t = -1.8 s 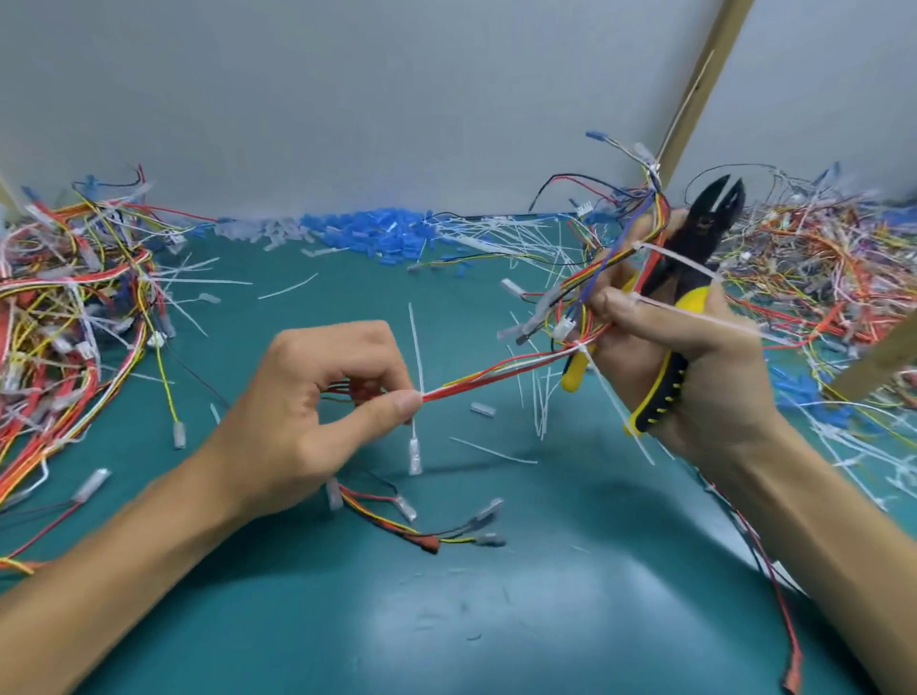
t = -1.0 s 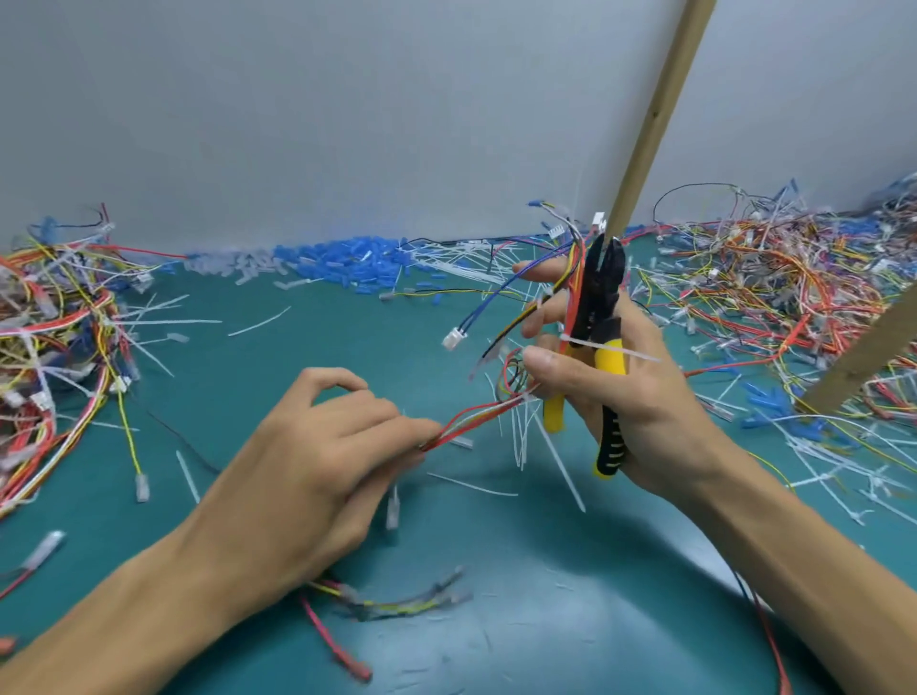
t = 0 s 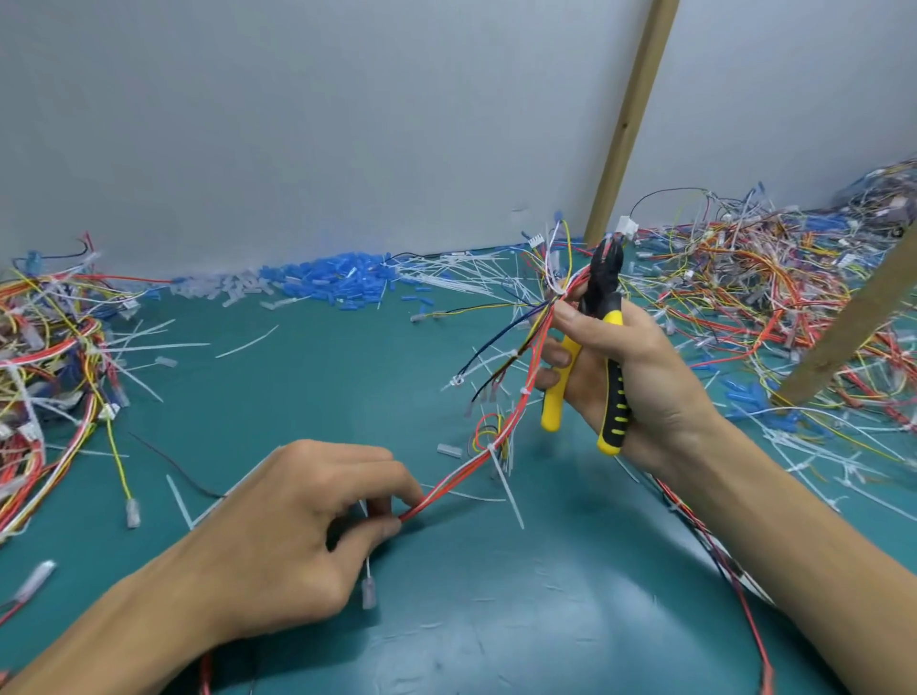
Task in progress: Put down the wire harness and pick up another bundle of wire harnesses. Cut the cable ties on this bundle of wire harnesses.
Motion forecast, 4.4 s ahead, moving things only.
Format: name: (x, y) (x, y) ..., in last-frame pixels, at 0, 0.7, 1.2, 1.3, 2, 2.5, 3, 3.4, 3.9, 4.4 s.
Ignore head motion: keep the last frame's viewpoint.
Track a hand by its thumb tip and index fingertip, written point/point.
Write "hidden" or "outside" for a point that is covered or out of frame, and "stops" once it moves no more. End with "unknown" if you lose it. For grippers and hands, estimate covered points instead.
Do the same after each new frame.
multicolored wire harness with white cable ties: (499, 441) (514, 460) (503, 458) (503, 461) (479, 480) (391, 479) (357, 508) (343, 489) (387, 482) (397, 514)
yellow and black cutting pliers: (595, 327) (586, 331) (559, 353) (557, 355) (508, 410) (528, 399) (524, 379) (573, 344) (533, 379) (533, 368)
left hand: (393, 527)/(418, 521) (442, 552)/(440, 526) (447, 560)/(424, 543) (451, 554)/(426, 549) (416, 453)/(438, 413) (372, 431)/(389, 402) (352, 437)/(389, 420) (331, 425)/(364, 391) (375, 417)/(376, 397) (383, 418)/(417, 409)
right hand: (545, 314)/(566, 307) (534, 327)/(526, 299) (509, 348)/(510, 330) (507, 350)/(500, 326) (448, 430)/(435, 408) (485, 386)/(485, 361) (488, 388)/(464, 353) (519, 362)/(481, 301) (482, 387)/(498, 388) (462, 404)/(476, 407)

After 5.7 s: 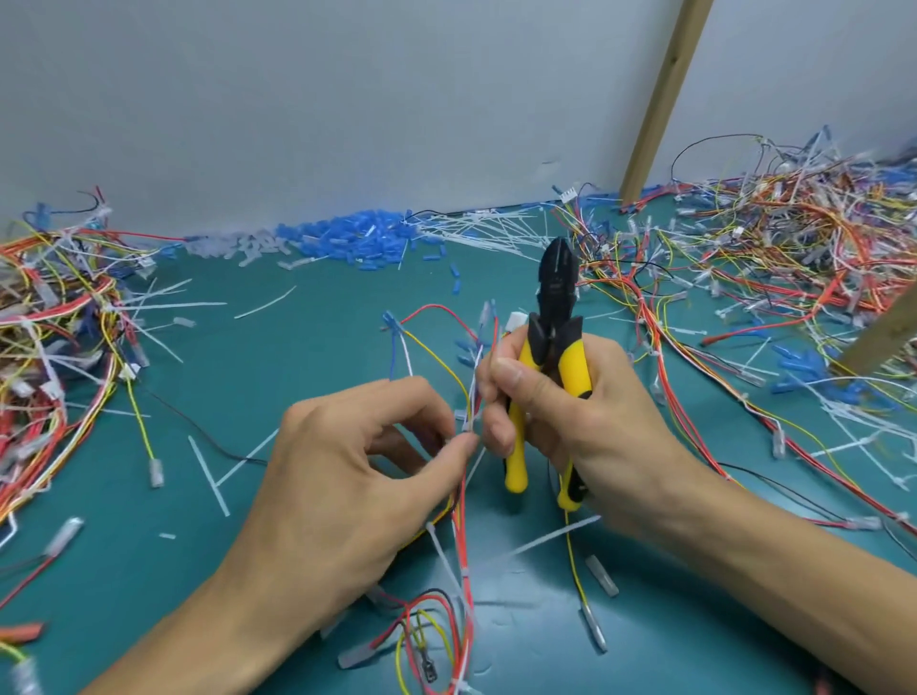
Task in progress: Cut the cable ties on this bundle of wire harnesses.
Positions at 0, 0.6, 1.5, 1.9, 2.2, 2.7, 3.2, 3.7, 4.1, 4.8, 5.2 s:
multicolored wire harness with white cable ties: (461, 523) (402, 513) (338, 492) (343, 514) (349, 522) (356, 535) (363, 534) (360, 547) stops
yellow and black cutting pliers: (552, 355) (587, 329) (564, 322) (510, 378) (513, 386) (514, 403) (522, 406) (547, 411) stops
left hand: (479, 441)/(449, 443) (451, 409)/(458, 431) (369, 362)/(370, 398) (384, 377)/(378, 411) (395, 387)/(390, 417) (406, 399)/(398, 426) (417, 401)/(410, 431) (431, 416)/(425, 435) (432, 417)/(427, 433) stops
right hand: (496, 363)/(495, 393) (519, 337)/(523, 366) (520, 326)/(530, 347) (489, 427)/(521, 387) (493, 435)/(515, 399) (507, 446)/(531, 429) (535, 441)/(547, 427) (565, 436)/(559, 426) (552, 439)/(552, 430) (541, 430)/(573, 425) (548, 440)/(578, 435)

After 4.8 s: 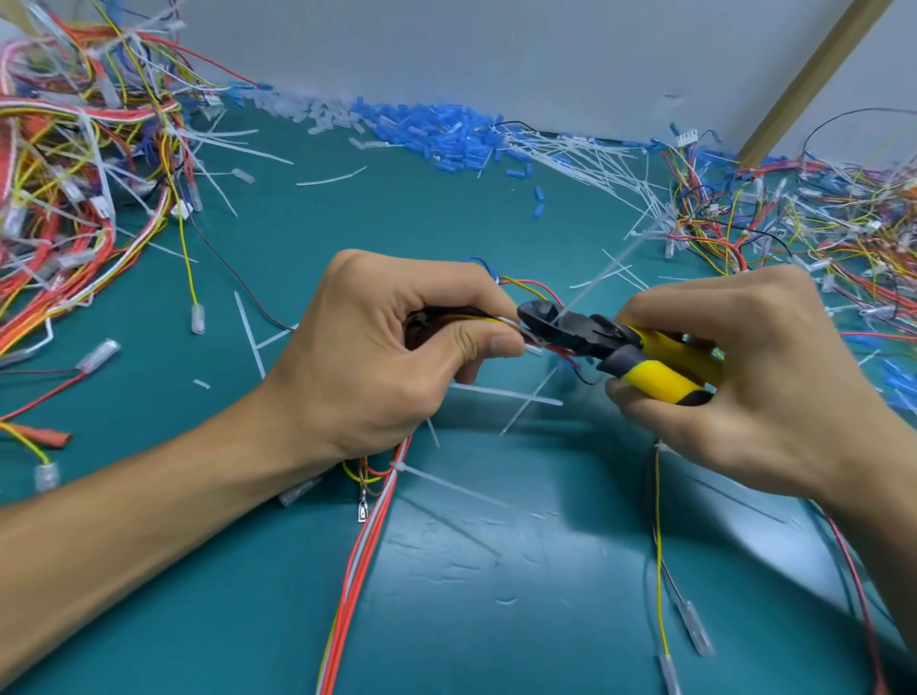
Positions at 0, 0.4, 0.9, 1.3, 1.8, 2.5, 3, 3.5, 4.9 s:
multicolored wire harness with white cable ties: (403, 447) (405, 453) (409, 433) (413, 439) (406, 437) (406, 450) (402, 456) (402, 460) (406, 467)
yellow and black cutting pliers: (629, 354) (633, 360) (631, 374) (634, 366) (627, 352) (629, 346) (631, 362) (617, 358) (641, 366)
left hand: (509, 325)/(505, 346) (514, 328)/(508, 344) (508, 297)/(492, 332) (519, 311)/(501, 342) (505, 297)/(493, 329) (518, 312)/(499, 338) (517, 318)/(494, 347) (513, 322)/(483, 349) (521, 323)/(499, 350)
right hand: (621, 378)/(663, 380) (627, 390)/(666, 392) (124, 650)/(171, 623) (601, 425)/(637, 413) (586, 379)/(643, 386) (589, 371)/(643, 383) (614, 379)/(656, 382) (585, 383)/(617, 381) (657, 390)/(666, 382)

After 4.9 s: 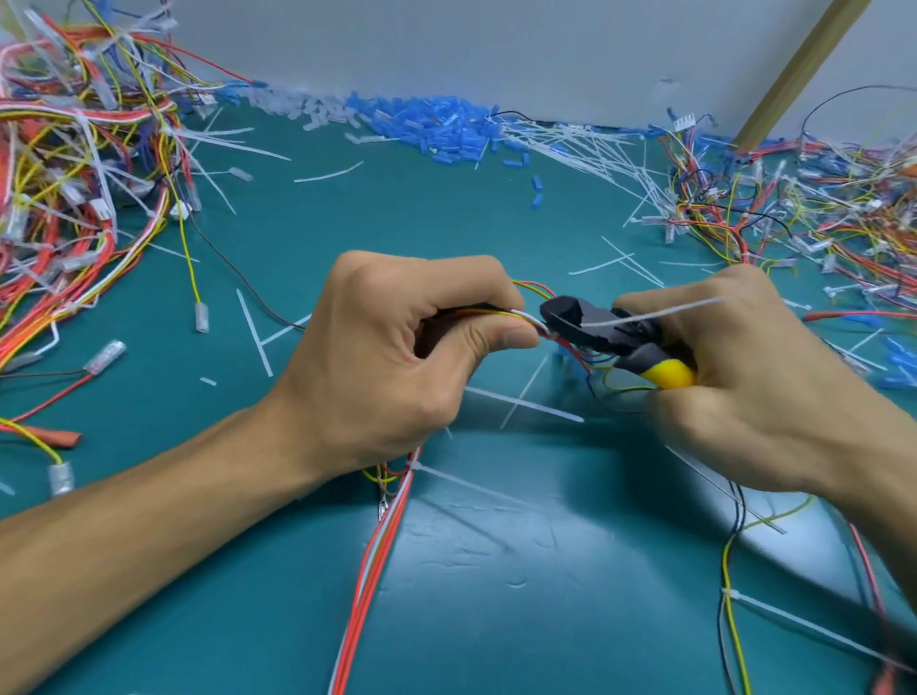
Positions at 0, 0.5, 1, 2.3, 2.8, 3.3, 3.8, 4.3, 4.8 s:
multicolored wire harness with white cable ties: (413, 456) (416, 416) (424, 360) (526, 384) (529, 382) (549, 377) (550, 363) (511, 358) (499, 370)
yellow and black cutting pliers: (643, 350) (676, 292) (667, 296) (614, 342) (614, 340) (624, 348) (627, 338) stops
left hand: (522, 310)/(501, 337) (505, 275)/(490, 311) (452, 280)/(479, 221) (514, 308)/(505, 218) (518, 310)/(511, 224) (525, 301)/(513, 228) (513, 314)/(495, 232) (529, 324)/(528, 360) (525, 342)/(510, 359)
right hand: (660, 372)/(669, 364) (653, 355)/(681, 320) (658, 356)/(672, 328) (629, 377)/(631, 342) (620, 371)/(628, 345) (639, 383)/(658, 371) (600, 389)/(606, 376) (641, 377)/(663, 359) (635, 372)/(665, 361)

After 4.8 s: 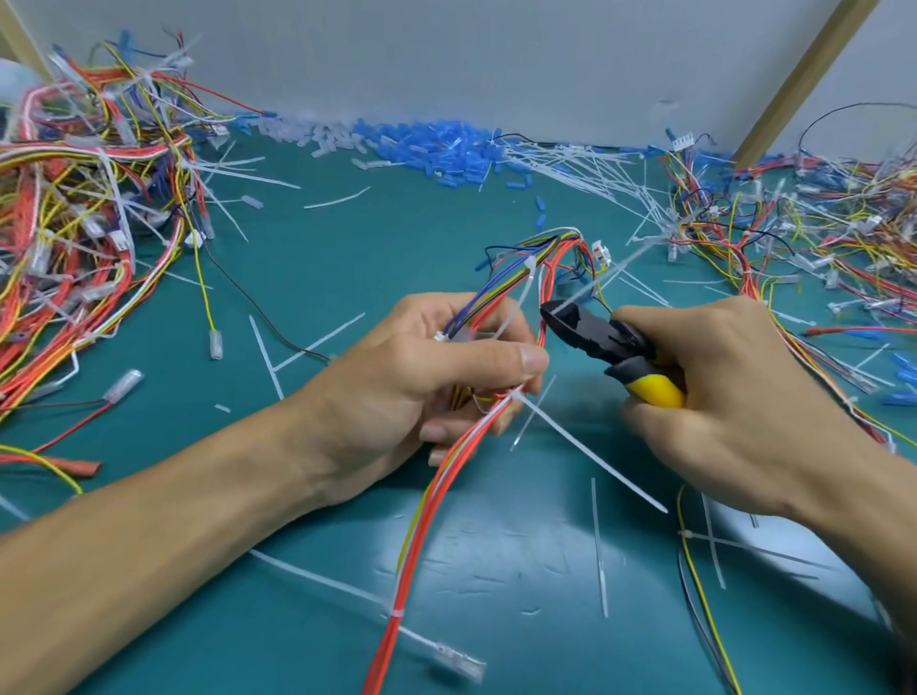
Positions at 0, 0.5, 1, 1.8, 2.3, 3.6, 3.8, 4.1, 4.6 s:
multicolored wire harness with white cable ties: (509, 397) (519, 423) (523, 424) stops
left hand: (534, 369)/(519, 387) (551, 392)/(522, 413) (550, 393)/(518, 422) (549, 400)/(528, 426) stops
right hand: (643, 395)/(672, 384) (634, 389)/(661, 382) (654, 395)/(652, 372) (655, 391)/(653, 374) (647, 392)/(631, 370) (634, 401)/(636, 381) (637, 397)/(630, 383) (641, 399)/(619, 386) (642, 399)/(631, 387)

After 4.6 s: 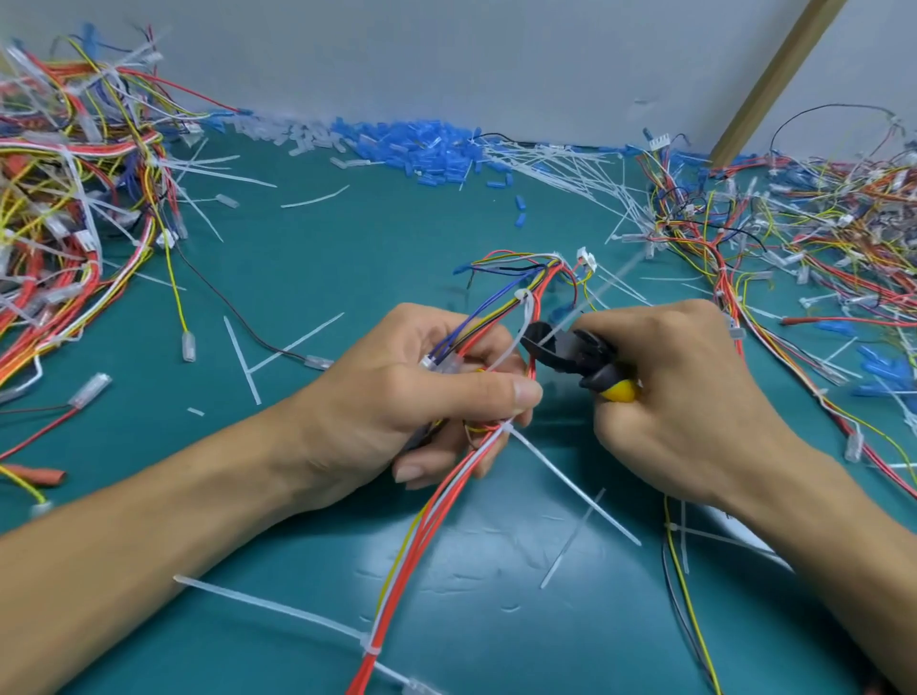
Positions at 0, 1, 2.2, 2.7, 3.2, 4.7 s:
multicolored wire harness with white cable ties: (502, 428) (454, 363) (463, 364) (483, 387) (484, 386) (477, 370)
yellow and black cutting pliers: (602, 367) (596, 378) (596, 316) (590, 329) (587, 325) (626, 301)
left hand: (527, 397)/(508, 422) (473, 325)/(467, 353) (481, 327)/(474, 352) (506, 349)/(478, 379) (507, 346)/(476, 379) (491, 335)/(489, 362)
right hand: (621, 395)/(610, 383) (628, 410)/(627, 372) (553, 342)/(591, 315) (556, 347)/(598, 352) (566, 352)/(598, 349) (582, 337)/(626, 361)

